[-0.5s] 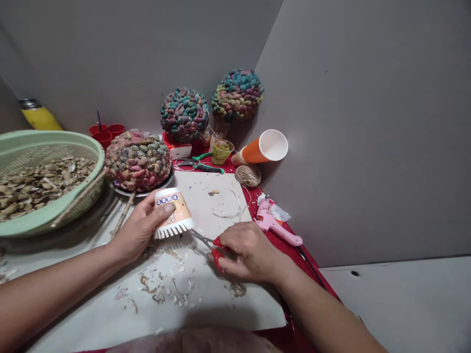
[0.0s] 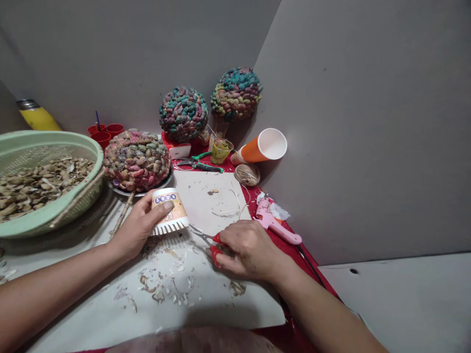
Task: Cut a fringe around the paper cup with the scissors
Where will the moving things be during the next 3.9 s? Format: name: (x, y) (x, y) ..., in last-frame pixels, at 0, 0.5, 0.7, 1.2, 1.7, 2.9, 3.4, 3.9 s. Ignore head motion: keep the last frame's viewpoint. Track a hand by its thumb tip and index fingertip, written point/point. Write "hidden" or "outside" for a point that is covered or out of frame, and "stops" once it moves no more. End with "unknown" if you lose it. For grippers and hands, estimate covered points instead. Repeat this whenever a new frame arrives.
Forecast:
orange and white printed paper cup with fringe: (169, 211) (174, 218) (174, 218) (172, 211) (175, 208) (179, 212) stops
red-handled scissors: (211, 242) (208, 244) (208, 245) (213, 246) (218, 250) stops
left hand: (174, 202)/(173, 197) (181, 211)/(178, 204) (181, 212)/(177, 206) (175, 203)/(175, 196) (169, 202)/(172, 191) (179, 208)/(177, 191) stops
right hand: (217, 247)/(226, 252) (214, 248)/(222, 251) (213, 250)/(221, 253) (213, 254)/(232, 264) (216, 273)/(244, 263) (211, 274)/(242, 262) (211, 270)/(243, 261) (210, 274)/(243, 262)

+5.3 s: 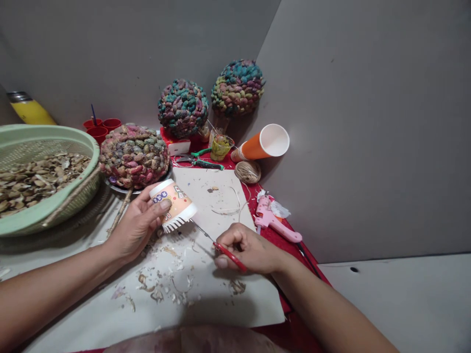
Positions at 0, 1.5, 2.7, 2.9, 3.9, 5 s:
orange and white printed paper cup with fringe: (173, 205) (176, 208) (175, 209) (173, 208) (171, 210) (171, 215)
red-handled scissors: (216, 244) (216, 245) (219, 251) (221, 251) (208, 243) (205, 246)
left hand: (173, 201)/(171, 187) (175, 205)/(172, 188) (178, 215)/(172, 183) (174, 204)/(172, 185) (177, 205)/(175, 193) (181, 208)/(177, 198)
right hand: (212, 274)/(242, 260) (210, 267)/(242, 264) (223, 271)/(237, 275) (219, 280)/(247, 266) (212, 248)/(220, 250) (211, 250)/(222, 258)

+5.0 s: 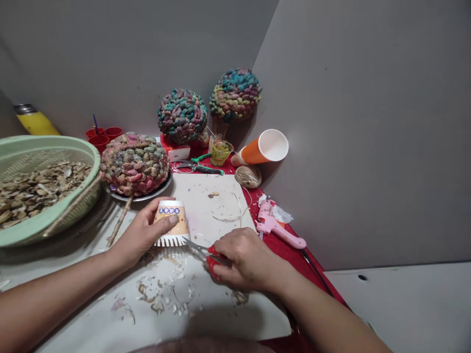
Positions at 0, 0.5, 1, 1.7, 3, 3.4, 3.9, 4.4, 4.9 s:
red-handled scissors: (206, 254) (206, 253) (205, 248) (212, 252) (217, 254) (213, 254) stops
left hand: (181, 216)/(177, 205) (180, 216)/(177, 204) (179, 217)/(176, 206) (162, 208)/(165, 193) (170, 209)/(173, 193) (171, 209)/(174, 195) stops
right hand: (212, 259)/(224, 267) (211, 259)/(221, 260) (210, 254)/(220, 258) (210, 282)/(234, 270) (216, 278)/(242, 271) (208, 280)/(238, 271) (210, 278)/(239, 270) (209, 279)/(241, 271) (207, 277)/(236, 275)

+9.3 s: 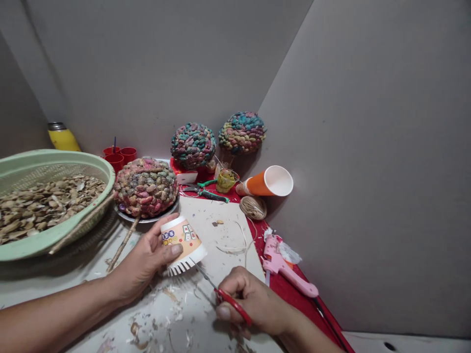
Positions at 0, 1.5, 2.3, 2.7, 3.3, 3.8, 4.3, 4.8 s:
orange and white printed paper cup with fringe: (182, 245) (173, 243) (175, 251) (175, 254) (177, 258) (176, 256) (177, 253) (176, 245)
red-handled scissors: (217, 290) (217, 283) (211, 291) (209, 292) (208, 290) (206, 290) (209, 288) (223, 298)
left hand: (182, 243)/(178, 215) (180, 240)/(181, 218) (187, 246)/(185, 229) (186, 247)/(181, 226) (185, 249)/(179, 227) (183, 246)/(180, 228) (184, 242)/(185, 233) (179, 237)/(179, 228)
right hand: (214, 319)/(237, 326) (221, 293)/(236, 307) (214, 299)/(228, 308) (214, 300)/(226, 307) (214, 298)/(223, 300) (212, 299)/(222, 302) (215, 294)/(225, 307) (219, 328)/(254, 322)

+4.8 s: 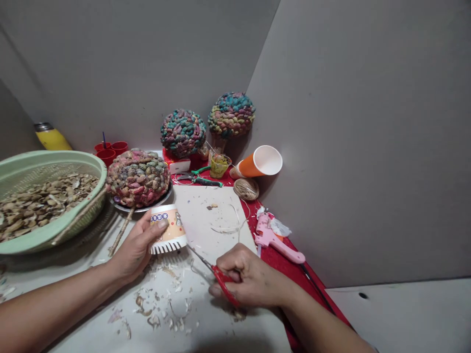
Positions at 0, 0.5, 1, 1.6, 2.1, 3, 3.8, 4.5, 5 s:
left hand: (170, 221)/(171, 214) (170, 228)/(158, 200) (168, 218)/(170, 205) (171, 222)/(172, 206) (170, 222)/(171, 206) (171, 226)/(173, 210) (170, 223)/(168, 205) stops
right hand: (210, 293)/(240, 286) (216, 308)/(243, 290) (217, 297)/(242, 282) (214, 287)/(238, 286) (211, 282)/(233, 291) (209, 289)/(232, 291) (213, 295)/(238, 288) (210, 291)/(235, 291) (209, 287)/(235, 290)

